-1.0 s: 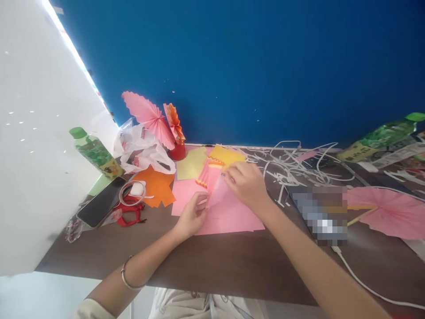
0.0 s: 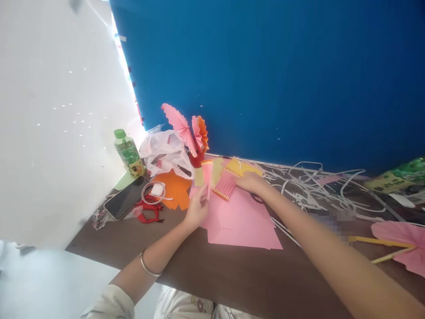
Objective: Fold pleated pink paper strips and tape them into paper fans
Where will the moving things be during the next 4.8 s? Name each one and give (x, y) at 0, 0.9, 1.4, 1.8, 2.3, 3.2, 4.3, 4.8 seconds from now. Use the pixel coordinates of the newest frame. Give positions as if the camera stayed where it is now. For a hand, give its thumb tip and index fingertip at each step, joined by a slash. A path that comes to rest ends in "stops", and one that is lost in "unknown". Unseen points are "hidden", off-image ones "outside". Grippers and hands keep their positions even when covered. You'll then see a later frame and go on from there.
pleated pink paper strip with orange edges: (207, 179) (209, 182) (225, 193) (225, 194) (228, 193) stops
pleated pink paper strip with orange edges: (226, 183) (241, 192) (253, 200) (256, 197) (253, 197) (248, 197) stops
left hand: (210, 202)/(208, 183) (212, 205)/(210, 186) (224, 216)/(220, 194) (228, 213)/(216, 193) (228, 216)/(220, 196) (227, 219)/(223, 199) (231, 220)/(225, 204) (232, 220)/(226, 206)

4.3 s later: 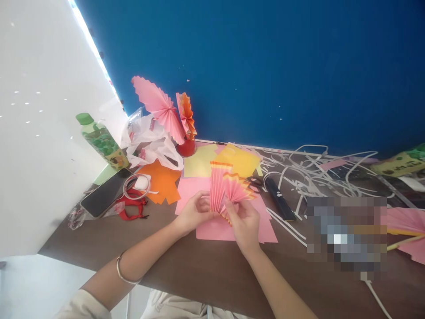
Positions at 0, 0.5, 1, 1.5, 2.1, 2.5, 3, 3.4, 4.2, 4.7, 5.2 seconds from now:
pleated pink paper strip with orange edges: (218, 187) (219, 186) (221, 188) (221, 190) (222, 191) (222, 191) (222, 193) (223, 194) (219, 195) (218, 196) (224, 196)
left hand: (220, 215)/(215, 196) (221, 216)/(215, 199) (222, 217)/(218, 200) (223, 219)/(220, 202) (224, 222)/(220, 204) (224, 220)/(221, 204) (225, 223)/(221, 206) (224, 222)/(227, 206) (215, 207)/(210, 217) (212, 206)/(202, 216) (220, 220)/(222, 224)
right hand: (227, 199)/(227, 199) (232, 194)/(230, 193) (233, 194)/(231, 193) (232, 194)/(229, 194) (226, 195)/(226, 195) (234, 194)/(229, 203) (231, 195)/(232, 201) (227, 196)/(229, 198) (220, 199)/(223, 198) (220, 199)/(221, 198) (229, 197)/(214, 198)

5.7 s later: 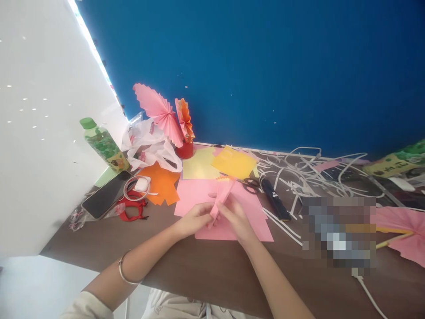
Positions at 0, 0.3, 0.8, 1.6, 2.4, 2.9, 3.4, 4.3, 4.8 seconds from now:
pleated pink paper strip with orange edges: (220, 201) (220, 200) (220, 205) (218, 204) (209, 201) (209, 200) (215, 201) (218, 196) (208, 199)
pleated pink paper strip with orange edges: (222, 202) (222, 201) (222, 206) (219, 206) (210, 203) (210, 203) (215, 204) (225, 195) (225, 196)
left hand: (212, 221)/(218, 221) (220, 210)/(218, 220) (223, 214)/(224, 218) (214, 209)/(215, 200) (202, 199)/(209, 199) (196, 195)/(203, 198) (207, 204)/(211, 198) (215, 202)/(210, 193) (209, 196)/(209, 191)
right hand: (219, 199)/(214, 194) (218, 200)/(218, 195) (226, 197)/(225, 194) (236, 199)/(240, 200) (216, 203)/(214, 203) (223, 203)/(217, 205) (232, 202)/(225, 200) (220, 205)/(221, 205) (231, 198)/(229, 199)

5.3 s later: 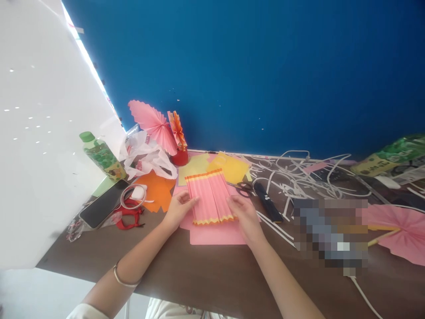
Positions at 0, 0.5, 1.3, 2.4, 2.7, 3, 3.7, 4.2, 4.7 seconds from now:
pleated pink paper strip with orange edges: (202, 200) (197, 199) (198, 200) (199, 204) (200, 206) (202, 207) (203, 223) (206, 224) (206, 226)
pleated pink paper strip with orange edges: (219, 197) (223, 194) (219, 196) (217, 203) (211, 207) (210, 206) (207, 223) (215, 228) (212, 227)
left hand: (198, 197)/(199, 193) (197, 197)/(196, 191) (195, 195)/(196, 189) (198, 202)/(199, 198) (204, 203)/(205, 203) (207, 203)/(212, 199) (212, 220)/(217, 204) (211, 216)/(220, 205) (216, 225)/(221, 215)
right hand: (227, 198)/(228, 199) (228, 198)/(228, 203) (228, 198)/(229, 198) (212, 207)/(215, 201) (209, 212)/(206, 210) (210, 208)/(205, 198) (210, 215)/(207, 199) (216, 222)/(211, 202) (210, 222)/(205, 207)

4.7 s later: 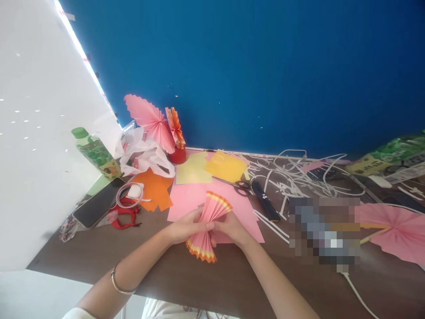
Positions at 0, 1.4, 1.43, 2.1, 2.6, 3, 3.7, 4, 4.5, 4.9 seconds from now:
pleated pink paper strip with orange edges: (205, 225) (205, 217) (205, 217) (206, 218) (214, 202) (213, 196) (211, 191) (215, 192) (206, 190) (205, 193)
pleated pink paper strip with orange edges: (210, 227) (209, 218) (209, 218) (209, 219) (216, 204) (215, 197) (212, 194) (215, 194) (208, 191) (207, 194)
left hand: (214, 225)/(219, 214) (208, 210)/(210, 213) (208, 210)/(210, 214) (213, 220)/(220, 221) (211, 207)/(204, 217) (209, 200)/(212, 197) (201, 192)/(204, 187) (199, 188)/(200, 183) (200, 180)/(204, 182) (203, 185)/(202, 188)
right hand: (208, 222)/(203, 206) (208, 214)/(207, 209) (208, 214)/(206, 208) (211, 216)/(208, 204) (226, 197)/(225, 191) (228, 192)/(230, 188) (228, 198)/(231, 195) (233, 199)/(235, 196) (216, 212)/(210, 212) (218, 211)/(209, 208)

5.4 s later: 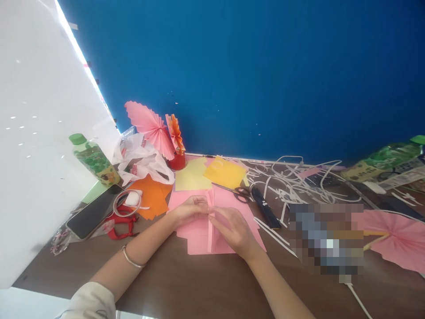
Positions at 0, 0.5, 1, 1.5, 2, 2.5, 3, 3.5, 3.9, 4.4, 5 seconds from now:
pleated pink paper strip with orange edges: (211, 220) (209, 223) (208, 226) (210, 219) (211, 216) (215, 222) (229, 206) (229, 202) (228, 204) (226, 201) (229, 204)
pleated pink paper strip with orange edges: (213, 221) (211, 224) (210, 227) (212, 221) (213, 218) (218, 223) (231, 208) (231, 203) (232, 207) (230, 203) (232, 207)
left hand: (213, 209)/(211, 206) (207, 197)/(212, 196) (207, 197)/(206, 193) (207, 198)/(206, 192) (210, 203)/(210, 198) (204, 193)/(202, 191) (215, 215)/(212, 194) (218, 213)/(219, 212) (217, 218)/(220, 218) (217, 213)/(219, 213) (217, 213)/(220, 212)
right hand: (216, 221)/(209, 218) (217, 222)/(208, 219) (214, 225)/(206, 222) (213, 220)/(212, 220) (217, 217)/(219, 222) (219, 221)/(212, 218) (234, 203)/(236, 206) (228, 205)/(231, 197) (229, 208)/(230, 203) (230, 205)/(231, 203) (232, 205)/(234, 196)

